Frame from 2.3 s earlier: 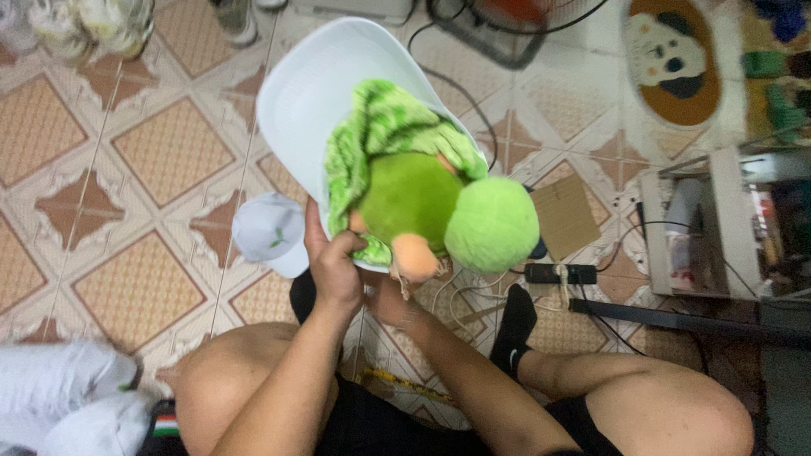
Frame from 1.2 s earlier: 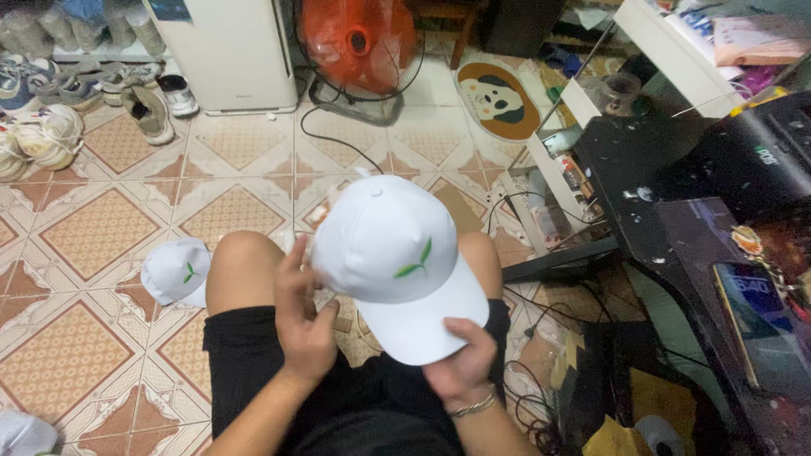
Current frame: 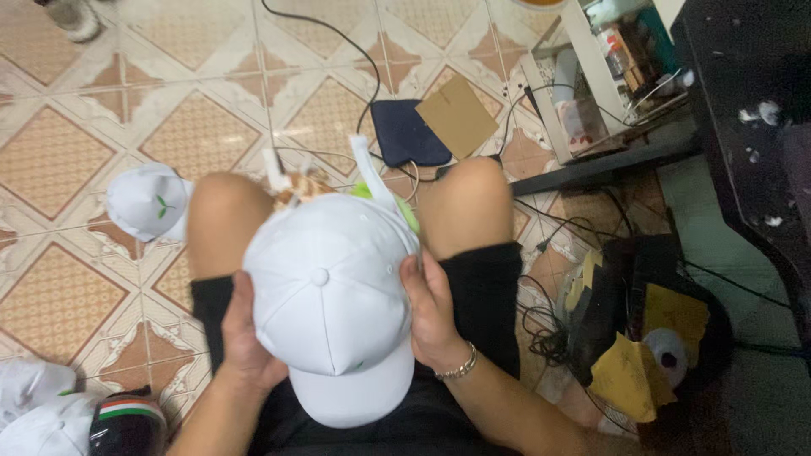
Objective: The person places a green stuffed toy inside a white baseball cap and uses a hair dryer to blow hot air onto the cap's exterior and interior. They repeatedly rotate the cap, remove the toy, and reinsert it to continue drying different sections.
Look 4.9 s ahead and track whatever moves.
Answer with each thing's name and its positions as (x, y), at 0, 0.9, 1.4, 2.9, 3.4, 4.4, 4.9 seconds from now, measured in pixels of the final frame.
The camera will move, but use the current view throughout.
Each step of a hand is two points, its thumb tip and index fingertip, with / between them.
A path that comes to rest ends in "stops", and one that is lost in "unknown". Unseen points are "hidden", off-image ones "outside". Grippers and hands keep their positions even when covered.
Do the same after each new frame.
white baseball cap with green sprout logo: (332, 304) (136, 76) (148, 51) (317, 32) (319, 47) (409, 301) outside
white handheld dryer / steamer: (275, 167) (295, 176) (308, 183) (541, 104) (517, 87) (553, 76) (432, 166)
left hand: (237, 268)/(302, 243) (53, 97)/(86, 80) (76, 46)/(94, 50) (229, 15)/(279, 8) (232, 17)/(277, 15) (277, 173)/(311, 164) (367, 326)/(277, 247)
right hand: (404, 247)/(392, 245) (320, 177)/(311, 175) (321, 188)/(318, 180) (489, 130)/(493, 133) (499, 127)/(486, 110) (492, 158)/(500, 143) (416, 259)/(434, 215)

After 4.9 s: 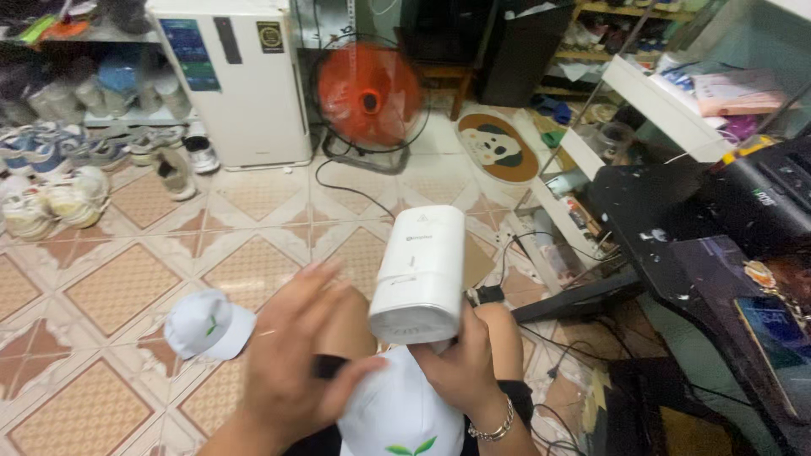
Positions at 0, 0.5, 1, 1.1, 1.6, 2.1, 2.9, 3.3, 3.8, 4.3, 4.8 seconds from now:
white baseball cap with green sprout logo: (399, 408) (399, 408) (388, 442) (386, 444) (390, 398) (362, 208) (352, 214) (353, 212) (352, 210) (348, 209) (342, 201)
white handheld dryer / steamer: (421, 276) (401, 272) (517, 249) (528, 252) (555, 275) (491, 246) (441, 212) (445, 222) (443, 220) (436, 231) (435, 240)
left hand: (374, 362)/(329, 295) (418, 339)/(412, 270) (324, 419)/(332, 446) (337, 428)/(353, 452) (344, 364)/(381, 364) (307, 198)/(340, 193) (315, 195)/(341, 201) (307, 188)/(337, 193) (302, 186)/(332, 190) (304, 186)/(333, 191) (311, 187)/(326, 186)
right hand: (409, 339)/(421, 305) (399, 341)/(409, 295) (503, 290)/(487, 281) (515, 293)/(496, 278) (518, 312)/(533, 276) (472, 276)/(474, 271) (432, 240)/(432, 244) (437, 251)/(437, 254) (434, 247)/(435, 254) (425, 255)/(424, 261) (427, 264)/(422, 262)

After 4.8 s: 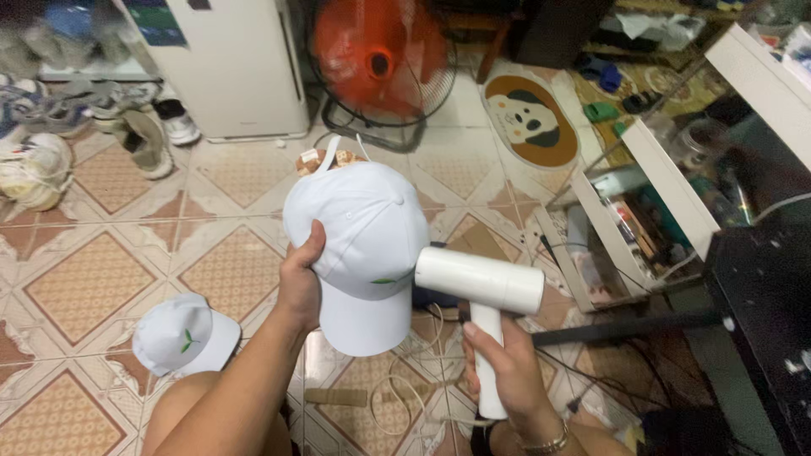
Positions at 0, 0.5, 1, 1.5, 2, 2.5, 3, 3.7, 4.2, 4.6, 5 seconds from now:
white baseball cap with green sprout logo: (357, 251) (366, 252) (357, 253) (357, 265) (361, 275) (360, 268) (363, 275) (355, 264) (362, 261) (361, 254) (372, 265)
white handheld dryer / steamer: (482, 289) (501, 274) (466, 292) (480, 282) (489, 272) (487, 274) (489, 277) (466, 301) (486, 280) (520, 273) (547, 268)
left hand: (314, 222)/(336, 206) (301, 220)/(338, 206) (281, 211)/(326, 194) (292, 212)/(336, 199) (300, 215)/(340, 213) (298, 212)/(340, 209) (302, 216)/(340, 215) (287, 214)/(327, 210) (288, 214)/(328, 201) (285, 212)/(323, 202) (302, 215)/(346, 208)
right hand: (470, 325)/(463, 317) (484, 311)/(484, 316) (460, 329)/(459, 326) (471, 326)/(470, 322) (474, 316)/(473, 319) (474, 319)/(472, 315) (476, 321)/(473, 320) (462, 345)/(464, 332) (470, 323)/(466, 324) (510, 314)/(489, 307) (509, 305)/(508, 290)

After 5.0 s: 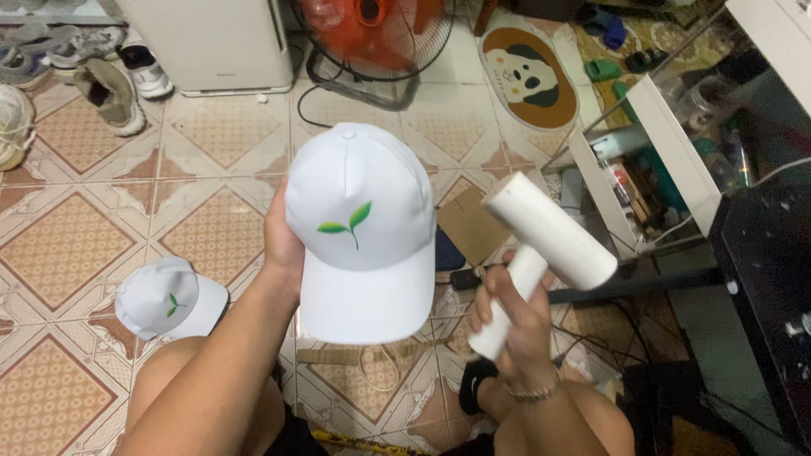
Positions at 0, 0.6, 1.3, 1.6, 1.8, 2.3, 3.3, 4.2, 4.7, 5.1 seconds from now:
white baseball cap with green sprout logo: (362, 232) (403, 271) (298, 176) (256, 172) (247, 183) (267, 175) outside outside outside outside
green stuffed turtle toy: hidden hidden (379, 130) hidden hidden hidden outside outside outside outside
white handheld dryer / steamer: (545, 237) (553, 240) (487, 217) (383, 259) (385, 249) (566, 226) outside outside outside outside
left hand: (286, 177)/(333, 171) (341, 199)/(387, 198) (235, 191)/(278, 159) (176, 189)/(218, 149) (167, 200)/(207, 159) (190, 190)/(241, 157) outside outside outside outside
right hand: (505, 274)/(503, 258) (477, 269)/(508, 248) (472, 261)/(476, 254) (394, 283)/(400, 247) (395, 285)/(401, 248) (494, 269)/(511, 256) outside outside outside outside

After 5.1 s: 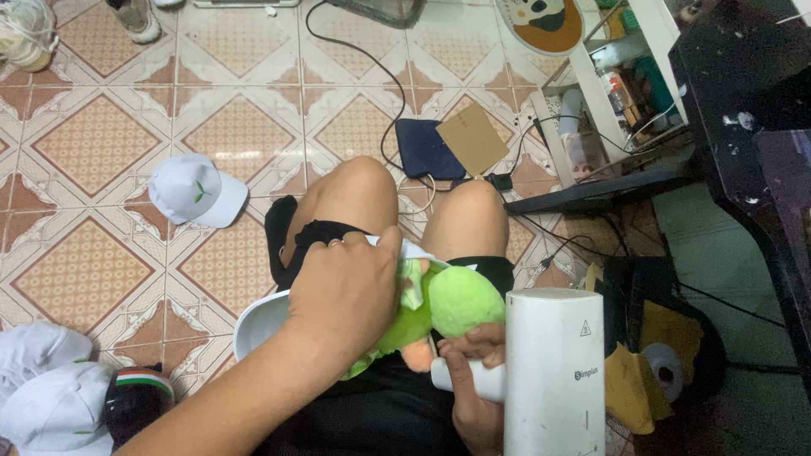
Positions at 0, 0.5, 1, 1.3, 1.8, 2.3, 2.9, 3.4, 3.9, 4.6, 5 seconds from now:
white baseball cap with green sprout logo: (285, 310) (284, 298) (307, 281) (358, 258) (380, 299) (405, 262) (380, 36) (371, 28) (402, 41) (423, 55) (426, 57)
green stuffed turtle toy: (428, 307) (409, 307) (405, 303) (421, 305) (426, 325) (485, 224) hidden hidden hidden (381, 22) (384, 30)
white handheld dryer / steamer: (551, 375) (523, 357) (501, 359) (513, 361) (542, 376) (579, 371) (531, 96) (495, 92) (530, 88) (501, 98) (506, 94)
left hand: (398, 282)/(375, 255) (393, 260)/(380, 256) (408, 247)/(389, 246) (387, 307)/(392, 276) (331, 327)/(367, 357) (373, 286)/(348, 234) (367, 56)/(315, 17) (372, 44)/(349, 25) (410, 68)/(375, 31) (426, 107)/(389, 37) (425, 111)/(392, 45)
right hand: (449, 353)/(488, 339) (447, 353)/(496, 321) (430, 353)/(444, 329) (438, 348)/(475, 310) (468, 359)/(511, 329) (502, 345)/(508, 326) (497, 141)/(504, 131) (487, 124)/(477, 112) (495, 128)/(510, 117) (477, 137)/(485, 137) (480, 129)/(490, 134)

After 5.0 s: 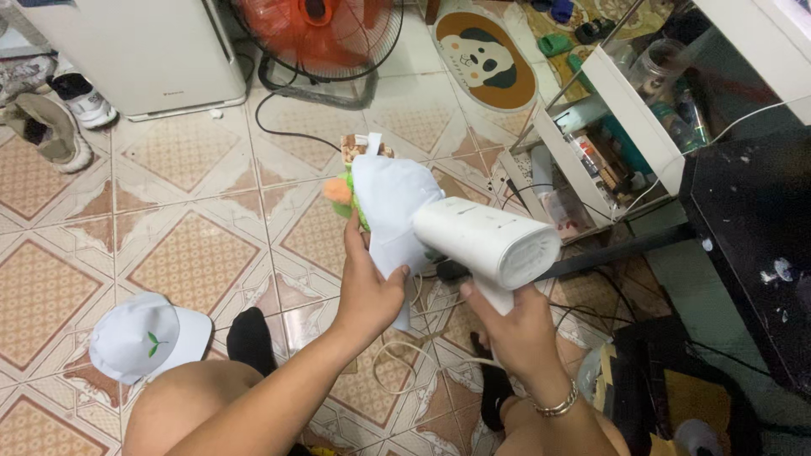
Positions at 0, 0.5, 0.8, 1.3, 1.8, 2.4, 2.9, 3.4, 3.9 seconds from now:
green stuffed turtle toy: (342, 194) (332, 191) (332, 191) (336, 195) (340, 192) (338, 195) (324, 193) (336, 189) (338, 186)
white handheld dryer / steamer: (487, 243) (464, 258) (481, 246) (467, 256) (490, 243) (468, 261) (464, 258) (490, 240) (495, 241)
left hand: (402, 268)/(354, 207) (396, 263)/(343, 202) (396, 263)/(346, 204) (382, 244)/(349, 205) (385, 248)/(355, 207) (383, 249)/(353, 208) (375, 247)/(343, 207) (384, 251)/(352, 209) (384, 248)/(354, 204)
right hand: (467, 290)/(477, 283) (453, 304)/(461, 295) (461, 291)/(469, 288) (451, 304)/(460, 299) (467, 289)/(476, 286) (446, 307)/(455, 308) (443, 303)/(454, 305) (462, 282)/(466, 289) (466, 284)/(472, 289)

